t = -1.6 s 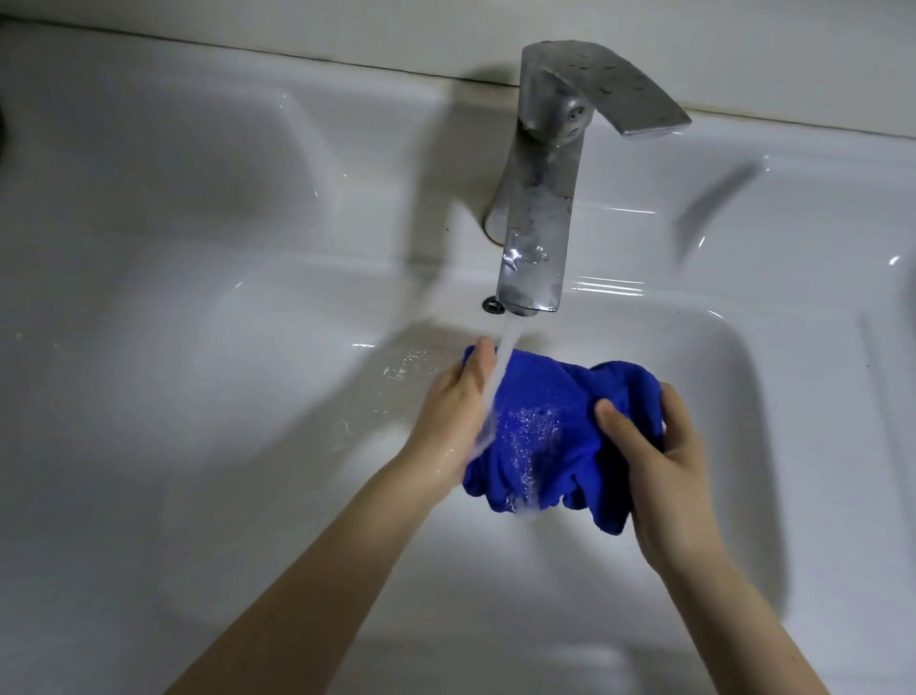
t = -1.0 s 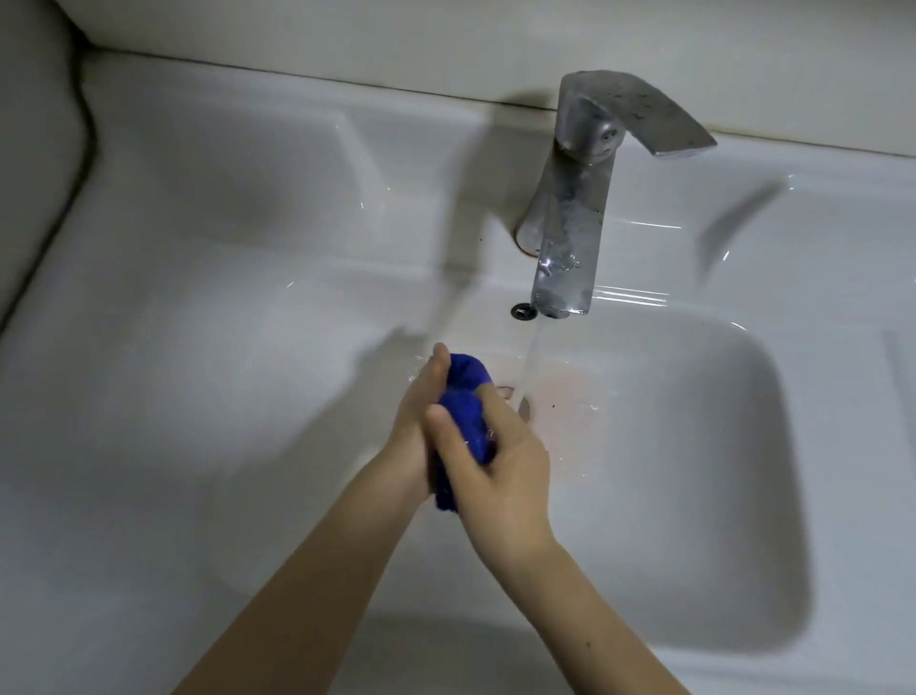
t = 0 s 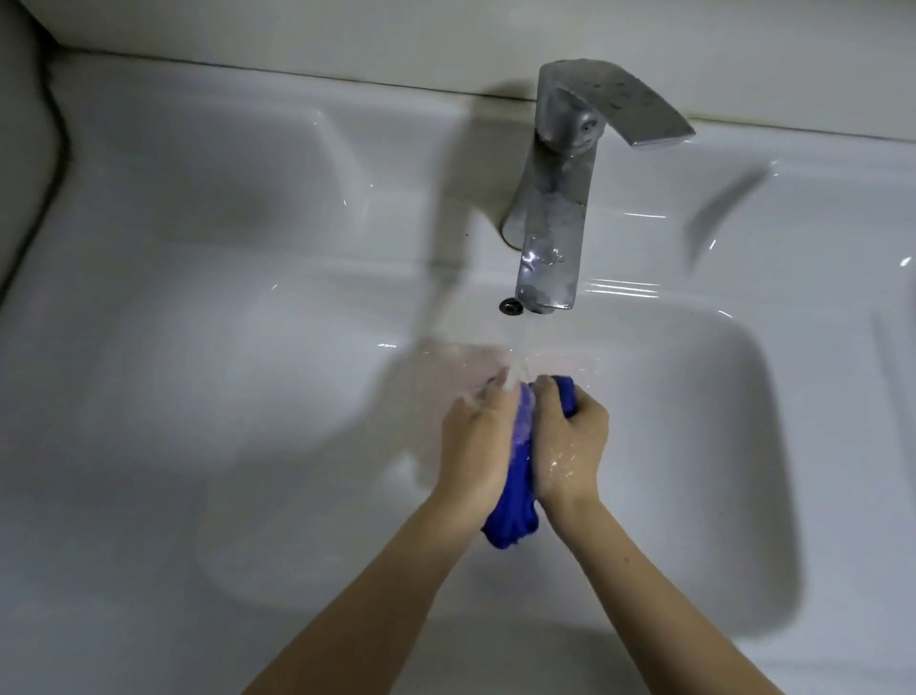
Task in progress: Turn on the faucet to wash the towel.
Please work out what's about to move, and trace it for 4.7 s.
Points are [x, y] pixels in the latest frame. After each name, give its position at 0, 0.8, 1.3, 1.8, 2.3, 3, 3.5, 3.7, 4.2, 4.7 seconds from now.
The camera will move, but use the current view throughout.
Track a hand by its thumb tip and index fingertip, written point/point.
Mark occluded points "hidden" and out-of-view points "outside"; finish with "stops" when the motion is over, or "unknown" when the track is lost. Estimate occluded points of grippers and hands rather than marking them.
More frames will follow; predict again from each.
blue towel: [517, 466] [468, 444] [494, 430] [640, 504] [829, 549] [656, 548] [550, 516] [539, 509] [557, 409] [615, 428]
chrome faucet lever handle: [620, 100] [620, 100] [620, 100] [614, 69] [628, 98] stops
left hand: [505, 369]/[527, 404] [407, 353]/[448, 381] [400, 347]/[394, 317] [623, 227]/[654, 120] [597, 293]/[607, 378] [409, 401]/[715, 235] [375, 442]/[507, 383] [426, 404]/[482, 386] [452, 464]/[454, 448] [687, 648]/[679, 570]
right hand: [538, 389]/[556, 421] [490, 418]/[482, 419] [521, 389]/[516, 406] [664, 463]/[666, 483] outside/[879, 411] [615, 518]/[504, 479] [478, 631]/[446, 562] outside/[527, 632] [603, 429]/[570, 322] [622, 318]/[621, 296]

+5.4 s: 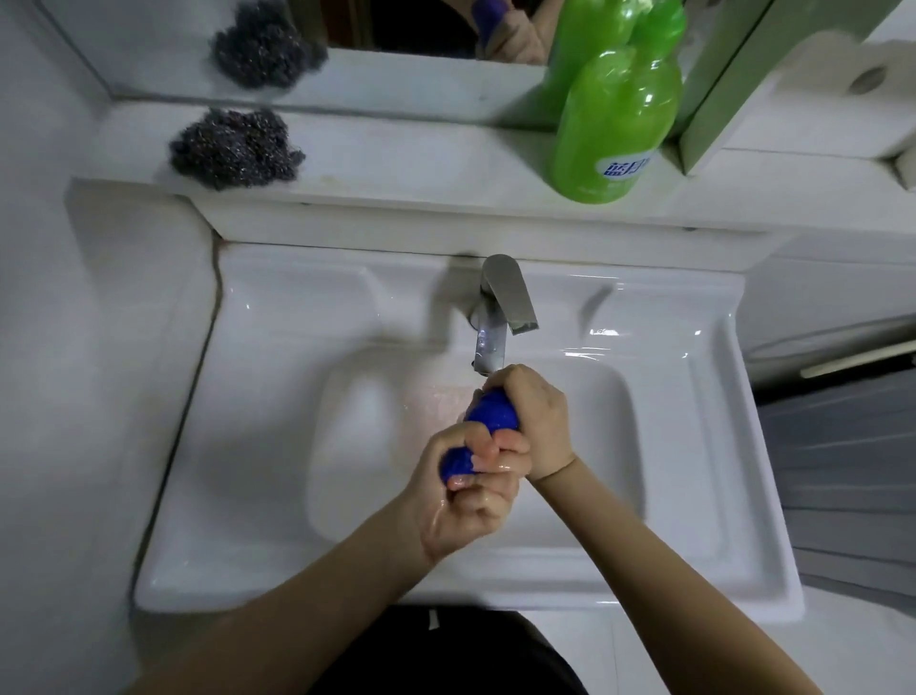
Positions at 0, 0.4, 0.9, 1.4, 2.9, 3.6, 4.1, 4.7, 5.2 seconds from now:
blue towel: [487, 420] [472, 436] [478, 438] [475, 430] [449, 472] [409, 459] [389, 416] [455, 465] [561, 673]
right hand: [479, 394]/[490, 389] [466, 483]/[472, 426] [490, 441]/[518, 391] [532, 379]/[514, 355] [482, 384]/[479, 380] [506, 392]/[506, 315] [527, 416]/[554, 447] [593, 394]/[572, 418] [615, 578]/[601, 629]

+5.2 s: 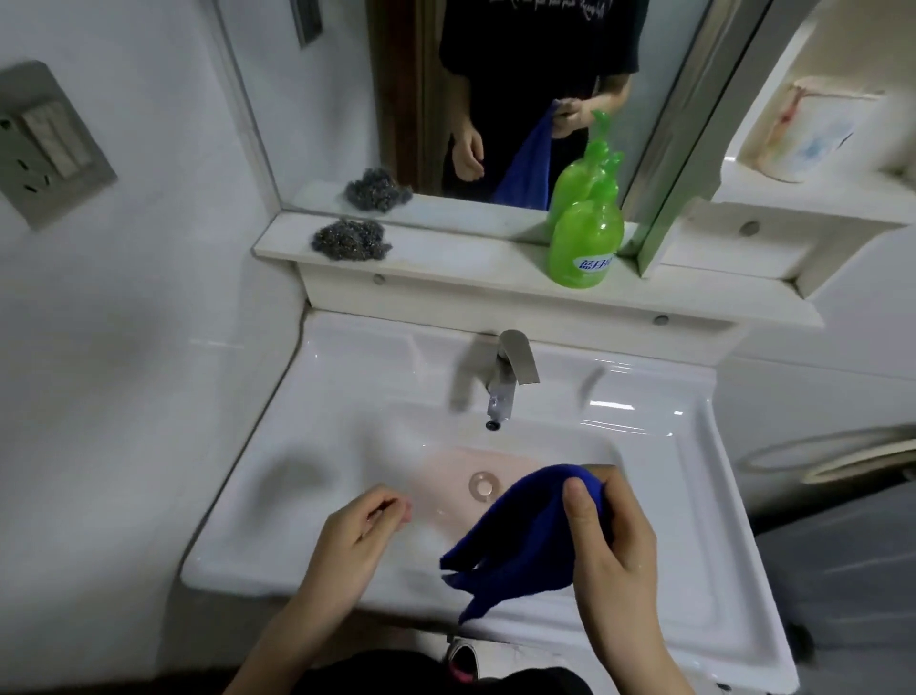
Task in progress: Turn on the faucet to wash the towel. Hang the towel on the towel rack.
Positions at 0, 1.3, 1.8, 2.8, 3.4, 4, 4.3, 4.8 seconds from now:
blue towel: [527, 537] outside hidden outside outside outside outside outside
left hand: [398, 508]/[410, 520] outside outside [869, 662]/[875, 680] [859, 535]/[902, 536] outside outside outside

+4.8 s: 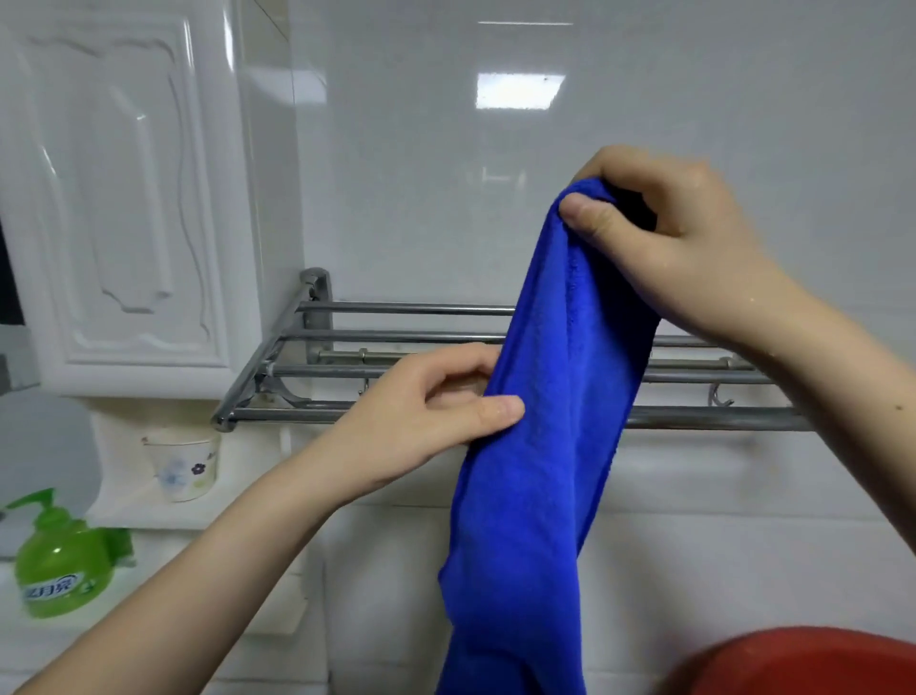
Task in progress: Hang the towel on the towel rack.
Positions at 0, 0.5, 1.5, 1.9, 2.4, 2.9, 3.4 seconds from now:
blue towel: [551, 430] [540, 427] [485, 531] [496, 463] [498, 513] [505, 489] [492, 455]
left hand: [514, 399]/[531, 381] [445, 292]/[441, 300] [421, 380]/[401, 406] [383, 363]/[392, 355] [369, 429]/[380, 410] [371, 391]/[374, 380] [361, 380]/[360, 390]
right hand: [566, 201]/[567, 227] [617, 221]/[624, 242] [594, 387]/[601, 408] [610, 352]/[610, 364] [608, 430]/[593, 423] [603, 387]/[601, 394] [603, 384]/[595, 392]

